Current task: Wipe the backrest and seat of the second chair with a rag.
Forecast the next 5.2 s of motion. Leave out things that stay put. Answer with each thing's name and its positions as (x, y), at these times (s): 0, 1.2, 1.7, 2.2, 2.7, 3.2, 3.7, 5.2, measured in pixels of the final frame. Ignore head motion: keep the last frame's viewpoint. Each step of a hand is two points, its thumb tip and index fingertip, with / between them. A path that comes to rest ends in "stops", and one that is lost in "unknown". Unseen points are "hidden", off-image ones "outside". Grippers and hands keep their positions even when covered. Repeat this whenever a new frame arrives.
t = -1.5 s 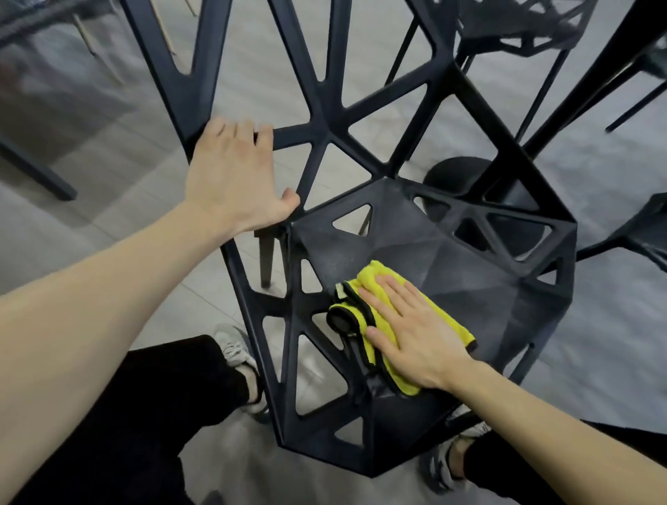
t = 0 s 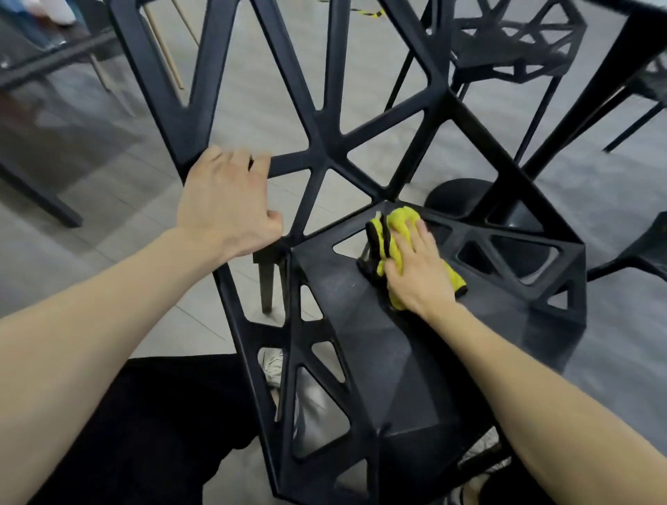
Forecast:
yellow rag with black trim: (409, 256) (474, 358) (432, 281) (399, 238) (400, 241) (430, 251) (508, 356) (557, 283)
black lattice chair: (391, 266) (403, 282) (391, 303) (384, 304) (385, 308) (391, 308) (402, 291) (406, 315)
left hand: (266, 208)/(252, 170) (387, 335)/(365, 268) (377, 343)/(366, 274) (375, 340)/(363, 277) (375, 342)/(366, 278) (377, 340)/(370, 276) (378, 343)/(373, 284) (440, 336)/(430, 272)
right hand: (389, 256)/(397, 226) (440, 353)/(449, 310) (410, 285)/(417, 254) (380, 237)/(393, 213) (380, 244)/(389, 217) (407, 259)/(419, 229) (471, 353)/(484, 314) (539, 301)/(571, 264)

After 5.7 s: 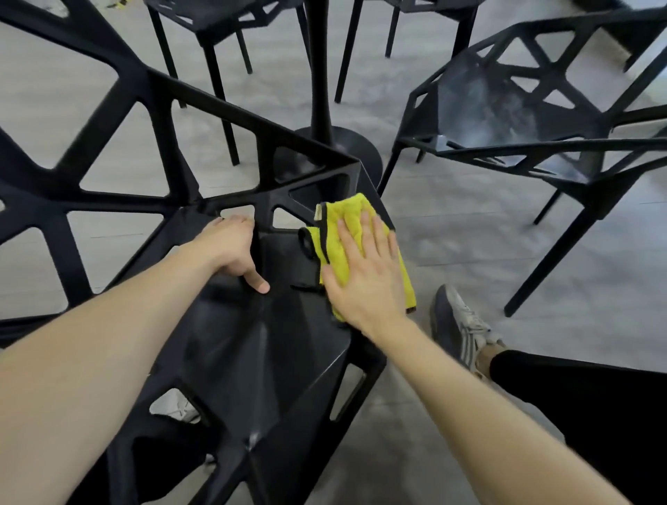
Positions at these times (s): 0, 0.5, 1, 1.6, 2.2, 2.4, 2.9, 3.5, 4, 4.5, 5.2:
yellow rag with black trim: (354, 252) (353, 188) (314, 395) (291, 416) (259, 383) (274, 340) (205, 419) (195, 231) (288, 192) (217, 183) (230, 382)
black lattice chair: (235, 302) (236, 303) (242, 259) (212, 293) (201, 246) (199, 245) (199, 246) (209, 229) (198, 241) (195, 241) (194, 232)
left hand: (274, 297)/(246, 236) (275, 292)/(248, 214) (260, 336)/(246, 291) (161, 458)/(177, 437) (168, 371)/(183, 361) (147, 363)/(159, 347) (45, 332)/(42, 360) (42, 329)/(27, 355) (53, 336)/(32, 372) (36, 310)/(16, 327) (39, 293)/outside
right hand: (328, 265)/(344, 221) (328, 205)/(337, 158) (283, 427)/(297, 373) (272, 446)/(283, 391) (233, 411)/(236, 362) (267, 364)/(261, 320) (168, 443)/(169, 379) (172, 241)/(186, 206) (273, 206)/(288, 172) (208, 195)/(219, 163) (193, 434)/(219, 355)

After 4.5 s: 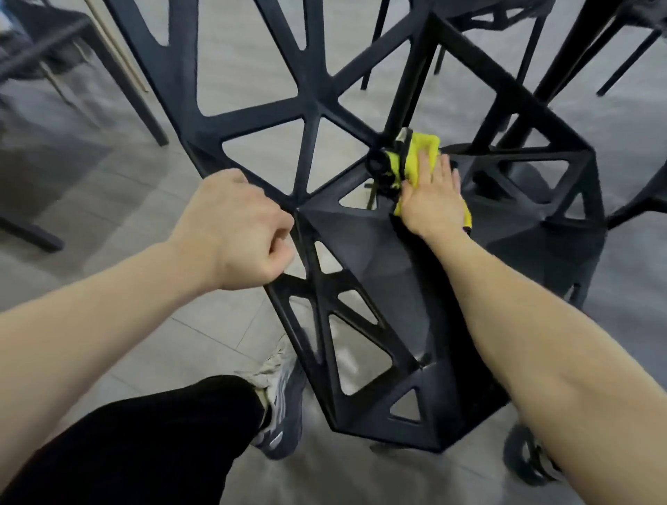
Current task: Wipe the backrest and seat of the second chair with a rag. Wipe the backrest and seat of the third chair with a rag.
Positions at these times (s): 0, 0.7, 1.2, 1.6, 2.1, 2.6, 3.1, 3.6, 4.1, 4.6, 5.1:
yellow rag with black trim: (419, 175) (414, 387) (369, 339) (493, 280) (621, 361) outside outside outside outside outside outside
black lattice chair: (391, 224) (402, 225) (330, 219) (319, 184) (394, 108) (412, 113) (355, 102) stops
black lattice chair: (651, 198) (651, 198) (651, 198) (651, 198) (651, 198) (651, 198) (651, 198) outside outside outside outside
left hand: (274, 234)/(251, 241) (289, 223)/(242, 243) (264, 240)/(210, 276) (342, 282)/(253, 275) (474, 172)/(387, 187) (485, 213)/(450, 165) outside outside outside outside/(665, 333) outside
right hand: (408, 183)/(427, 155) (370, 419)/(405, 352) (355, 347)/(368, 318) (496, 251)/(507, 285) (611, 361)/(640, 344) outside outside outside outside outside outside

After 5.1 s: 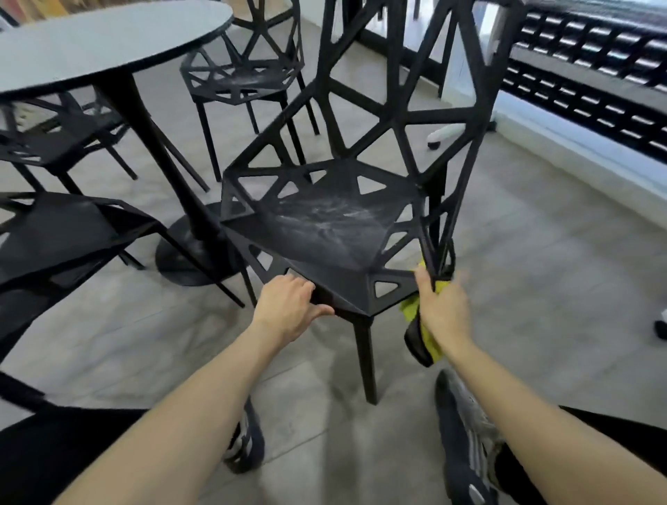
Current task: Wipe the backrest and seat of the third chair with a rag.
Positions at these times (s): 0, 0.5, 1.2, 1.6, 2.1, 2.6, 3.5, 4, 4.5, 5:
yellow rag with black trim: (425, 314) (463, 315) (356, 314) (332, 284) (323, 338) (280, 355) (262, 308) (159, 311) (224, 324) (344, 215)
black lattice chair: (349, 203) (334, 220) (331, 219) (334, 219) (302, 255) (291, 297) stops
left hand: (334, 308)/(303, 302) (371, 346)/(351, 334) (236, 314)/(213, 267) (240, 328)/(220, 284) (209, 402)/(185, 382) (222, 362)/(224, 331) (234, 266)/(231, 253) (107, 214)/(135, 205) (152, 273)/(150, 264) (378, 121)/(353, 140)
right hand: (416, 267)/(432, 283) (440, 272)/(457, 297) (337, 281)/(364, 294) (317, 252)/(339, 266) (316, 345)/(321, 305) (298, 362)/(296, 329) (318, 283)/(277, 196) (227, 260)/(246, 258) (274, 208)/(258, 172) (411, 176)/(419, 202)

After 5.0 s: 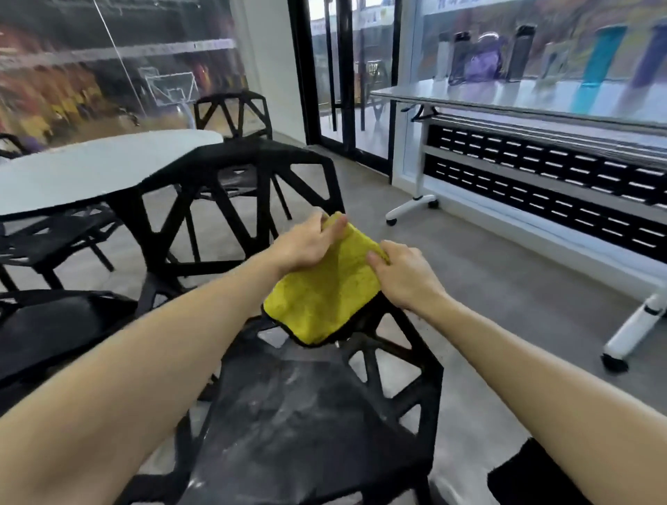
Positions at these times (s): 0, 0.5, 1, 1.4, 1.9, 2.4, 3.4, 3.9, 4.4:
yellow rag with black trim: (325, 285) (362, 288) (349, 270) (352, 269) (351, 270) (387, 330) (377, 296) (399, 323) (409, 281)
black lattice chair: (276, 349) (287, 330) (285, 326) (287, 323) (289, 322) (288, 326) stops
left hand: (344, 217)/(327, 229) (322, 239)/(317, 243) (324, 236)/(313, 257) (323, 236)/(314, 255) (323, 236)/(312, 254) (322, 234)/(316, 253) (351, 320)/(356, 319) (372, 340)/(363, 304) (365, 342)/(363, 304)
right hand: (372, 252)/(380, 270) (354, 266)/(371, 267) (350, 239)/(361, 246) (355, 255)/(370, 263) (357, 254)/(369, 259) (393, 316)/(408, 322) (377, 278)/(395, 294) (402, 323)/(422, 331) (420, 249)/(423, 269)

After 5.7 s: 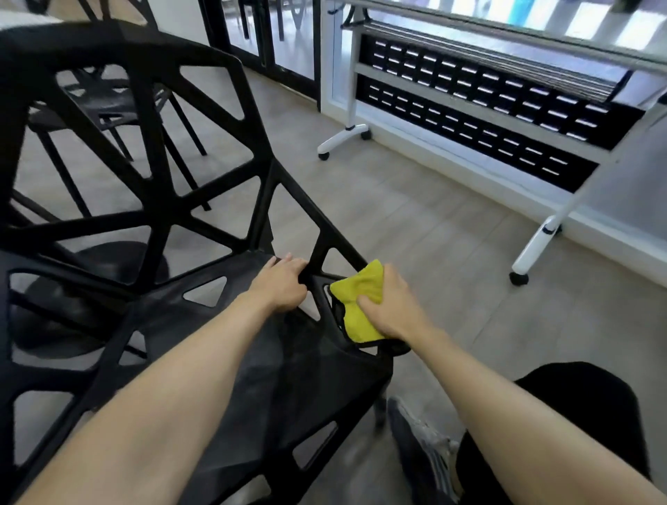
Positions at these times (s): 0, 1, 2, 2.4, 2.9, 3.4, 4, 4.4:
yellow rag with black trim: (363, 302) (163, 174) (90, 74) (16, 11) outside (16, 128) outside outside
black lattice chair: (214, 297) (185, 297) (168, 276) (168, 275) (164, 298) (162, 307) (160, 302) (166, 302)
left hand: (298, 288)/(307, 265) outside outside outside outside outside outside outside
right hand: (358, 298)/(378, 284) (157, 142)/(192, 133) (68, 86)/(45, 16) outside outside (23, 127)/outside outside outside

